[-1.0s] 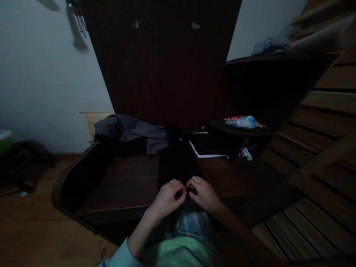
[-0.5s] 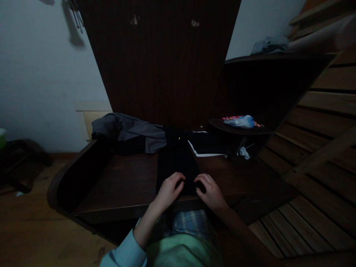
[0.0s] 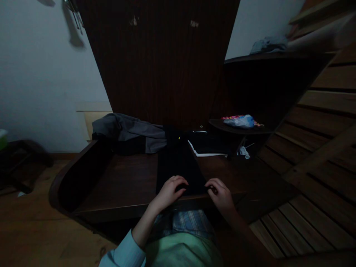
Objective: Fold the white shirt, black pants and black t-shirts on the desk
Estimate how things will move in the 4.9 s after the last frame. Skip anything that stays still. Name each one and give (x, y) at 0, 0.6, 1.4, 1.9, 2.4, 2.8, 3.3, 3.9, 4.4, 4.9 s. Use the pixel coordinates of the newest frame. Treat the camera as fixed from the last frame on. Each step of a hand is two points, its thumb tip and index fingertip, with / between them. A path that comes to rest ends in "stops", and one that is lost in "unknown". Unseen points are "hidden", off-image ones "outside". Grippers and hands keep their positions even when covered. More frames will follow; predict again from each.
left hand: (185, 190)/(190, 187) (184, 189)/(189, 190) (184, 190)/(188, 191) (162, 193)/(167, 183) (157, 191)/(162, 189) (157, 191)/(161, 188) (162, 197)/(168, 186) (167, 212)/(176, 196) (163, 193)/(165, 183) (159, 182)/(159, 186)
right hand: (212, 189)/(206, 188) (211, 190)/(206, 190) (214, 189)/(211, 191) (196, 186)/(192, 186) (184, 189)/(180, 188) (185, 187)/(182, 188) (185, 195)/(182, 184) (200, 205)/(186, 195) (199, 207)/(188, 197) (181, 192)/(184, 195)

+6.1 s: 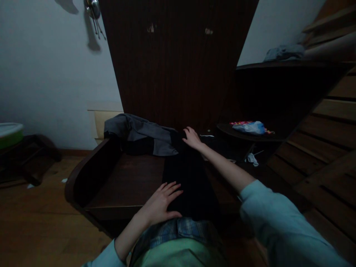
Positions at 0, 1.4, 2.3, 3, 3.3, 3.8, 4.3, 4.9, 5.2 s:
black t-shirt with yellow and white print: (188, 177) (209, 180) (190, 169) (191, 171) (190, 171) (187, 172) (165, 171) (168, 185) (165, 186)
left hand: (180, 220)/(185, 193) (182, 197)/(187, 191) (180, 158)/(178, 157) (175, 198)/(171, 177) (173, 200)/(174, 190) (155, 190)/(164, 190) (136, 177)/(137, 168) (133, 183)/(137, 178) (129, 175)/(120, 169)
right hand: (184, 140)/(184, 131) (236, 184)/(224, 178) (203, 163)/(203, 164) (218, 195)/(217, 184) (220, 199)/(215, 191) (207, 211)/(199, 203) (201, 174)/(195, 168) (206, 209)/(203, 211) (192, 179)/(192, 180)

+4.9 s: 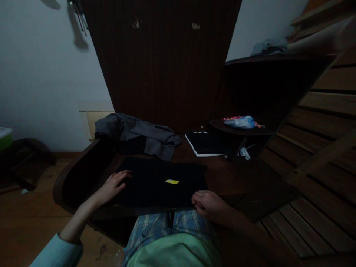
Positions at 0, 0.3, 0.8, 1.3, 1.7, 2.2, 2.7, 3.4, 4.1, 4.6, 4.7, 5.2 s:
black t-shirt with yellow and white print: (160, 182) (158, 184) (164, 185) (171, 181) (171, 163) (172, 160) (171, 159) (171, 161) stops
left hand: (126, 182)/(130, 177) (121, 175)/(112, 170) (126, 171)/(134, 163) (140, 160)/(148, 156) (156, 132)/(159, 132) (161, 154)/(160, 147) (158, 187)/(152, 190) (154, 189)/(154, 187) (150, 191)/(154, 185) (151, 190)/(153, 193) (151, 190)/(155, 191) (151, 194)/(162, 181)
right hand: (197, 203)/(195, 205) (183, 175)/(183, 176) (144, 162)/(145, 151) (156, 155)/(154, 146) (175, 133)/(175, 127) (180, 151)/(180, 144) (192, 184)/(190, 180) (179, 182)/(176, 179) (171, 184)/(166, 185) (172, 183)/(168, 184) (173, 183)/(169, 185) (173, 184)/(165, 183)

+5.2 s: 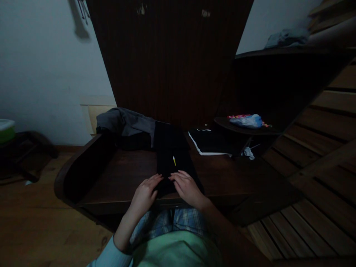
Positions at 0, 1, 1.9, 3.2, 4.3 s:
left hand: (153, 190)/(164, 178) (159, 192)/(162, 193) (174, 184)/(178, 185) (177, 188)/(181, 184) (156, 191)/(160, 190)
right hand: (175, 182)/(168, 180) (189, 187)/(184, 180) (182, 182)/(180, 182) (170, 162)/(173, 164) (173, 162)/(176, 161)

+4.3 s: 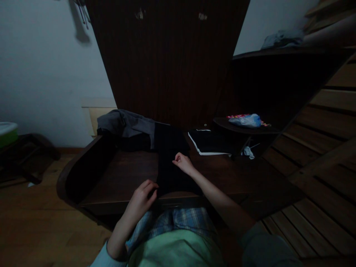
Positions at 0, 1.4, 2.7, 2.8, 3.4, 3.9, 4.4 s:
left hand: (156, 191)/(160, 190) (159, 178)/(162, 178) (181, 187)/(184, 183) (180, 186)/(183, 184) (177, 198)/(179, 183) (159, 204)/(167, 194) (165, 220)/(173, 187)
right hand: (173, 162)/(176, 161) (174, 163)/(166, 159) (198, 191)/(197, 190) (199, 191)/(198, 190) (203, 197)/(197, 189) (207, 198)/(192, 192) (205, 197)/(189, 187)

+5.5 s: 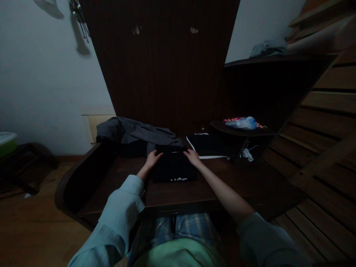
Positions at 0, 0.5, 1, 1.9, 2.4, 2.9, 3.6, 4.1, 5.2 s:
black t-shirt with yellow and white print: (173, 164) (172, 164) (173, 164) (163, 176) (165, 176) (153, 179) (159, 180) stops
left hand: (164, 153)/(161, 153) (160, 152)/(158, 151) (162, 155)/(158, 149) (168, 195)/(169, 175) (158, 168)/(162, 165) (103, 181)/(106, 180) (149, 172)/(151, 162) (151, 176)/(152, 167) unknown
right hand: (183, 152)/(186, 155) (185, 151)/(186, 154) (184, 155)/(185, 149) (188, 182)/(188, 182) (182, 167)/(184, 163) (188, 170)/(185, 164) (199, 168)/(199, 166) (208, 196)/(204, 185) (207, 174)/(204, 176)

